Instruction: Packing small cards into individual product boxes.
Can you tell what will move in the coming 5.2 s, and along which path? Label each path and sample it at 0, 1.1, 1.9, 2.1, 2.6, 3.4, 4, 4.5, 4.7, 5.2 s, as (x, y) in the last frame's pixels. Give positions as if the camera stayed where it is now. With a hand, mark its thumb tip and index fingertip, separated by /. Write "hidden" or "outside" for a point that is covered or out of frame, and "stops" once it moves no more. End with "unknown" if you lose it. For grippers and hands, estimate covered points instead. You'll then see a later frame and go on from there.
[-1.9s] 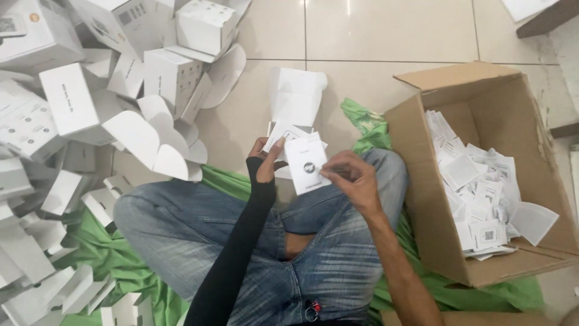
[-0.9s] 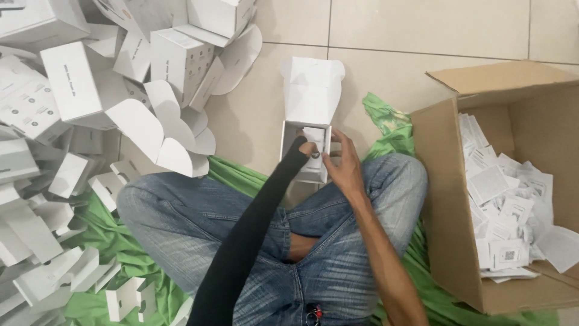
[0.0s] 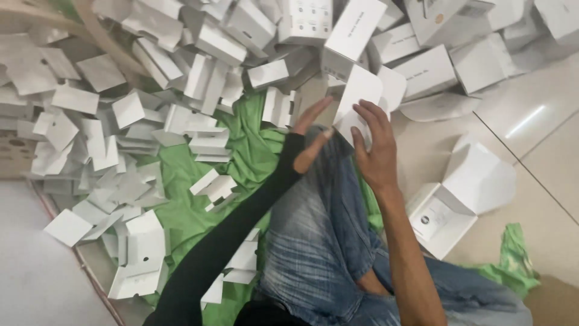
folded white cardboard divider: (280, 107) (381, 171) (453, 223) (452, 226) hidden hidden (453, 221) (453, 221) (453, 221) hidden
white cardboard tray insert with notches: hidden hidden hidden hidden hidden hidden (184, 224) (302, 243) (390, 259) (509, 252)
left hand: (329, 132)/(328, 98) (362, 164)/(362, 122) (451, 208)/(461, 201) (446, 210)/(455, 203) (421, 205)/(428, 190) (110, 230)/(64, 235) (124, 249)/(115, 236) (268, 225)/(291, 252) (359, 264)/(367, 204) (467, 243)/(500, 212)
right hand: (354, 130)/(357, 107) (414, 177)/(420, 166) (478, 237)/(488, 226) (471, 233)/(480, 227) (432, 191)/(431, 181) (166, 239)/(141, 210) (205, 231)/(192, 209) (315, 255)/(312, 227) (405, 254)/(399, 243) (511, 292)/(552, 255)

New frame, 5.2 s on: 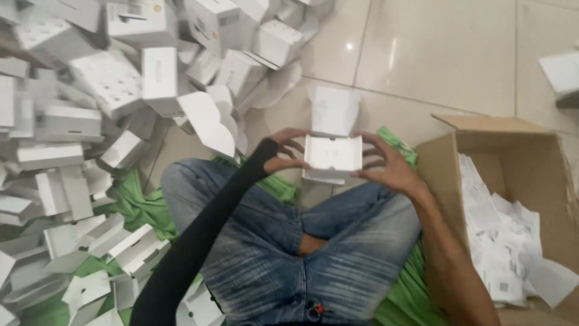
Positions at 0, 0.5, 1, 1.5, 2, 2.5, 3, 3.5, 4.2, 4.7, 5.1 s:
white product box with hinged lid: (327, 168) (327, 168) (323, 151) (330, 140) (328, 147) (324, 145) (313, 154) (310, 156) (319, 139) (327, 147) (319, 139)
white cardboard tray insert with notches: (333, 153) (323, 146) (323, 141) (327, 139) (323, 153) hidden hidden hidden hidden hidden hidden
left hand: (306, 169)/(309, 132) (308, 154)/(307, 125) (318, 143)/(313, 119) (319, 127)/(312, 103) (316, 133)/(306, 109) (289, 150)/(281, 114) (298, 161)/(285, 138) (292, 179)/(290, 167) (305, 142)/(292, 129) (309, 170)/(310, 140) (304, 170)/(308, 164)
right hand: (353, 178)/(358, 134) (340, 161)/(342, 127) (335, 134)/(349, 114) (340, 127)/(350, 105) (343, 139)/(341, 119) (346, 156)/(354, 129) (328, 162)/(337, 146) (319, 184)/(327, 175) (332, 143)/(344, 128) (338, 174)/(344, 154) (318, 181)/(313, 167)

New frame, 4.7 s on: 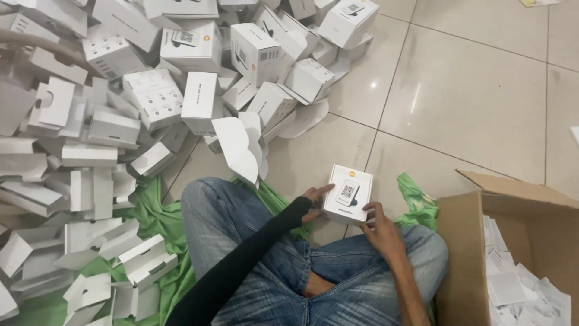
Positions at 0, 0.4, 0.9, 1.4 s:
white product box with hinged lid: (348, 194) (340, 184) hidden hidden
white product box with printed side: (200, 101) (200, 101) (200, 101) (174, 128)
white product box with rounded flaps: (241, 148) (241, 148) (241, 148) (226, 151)
left hand: (328, 214)/(332, 184) (321, 212)/(326, 206) (309, 180)/(312, 151) (180, 181)/(152, 157)
right hand: (357, 224)/(365, 204) (336, 227)/(332, 211) (323, 194)/(325, 172) (223, 169)/(244, 133)

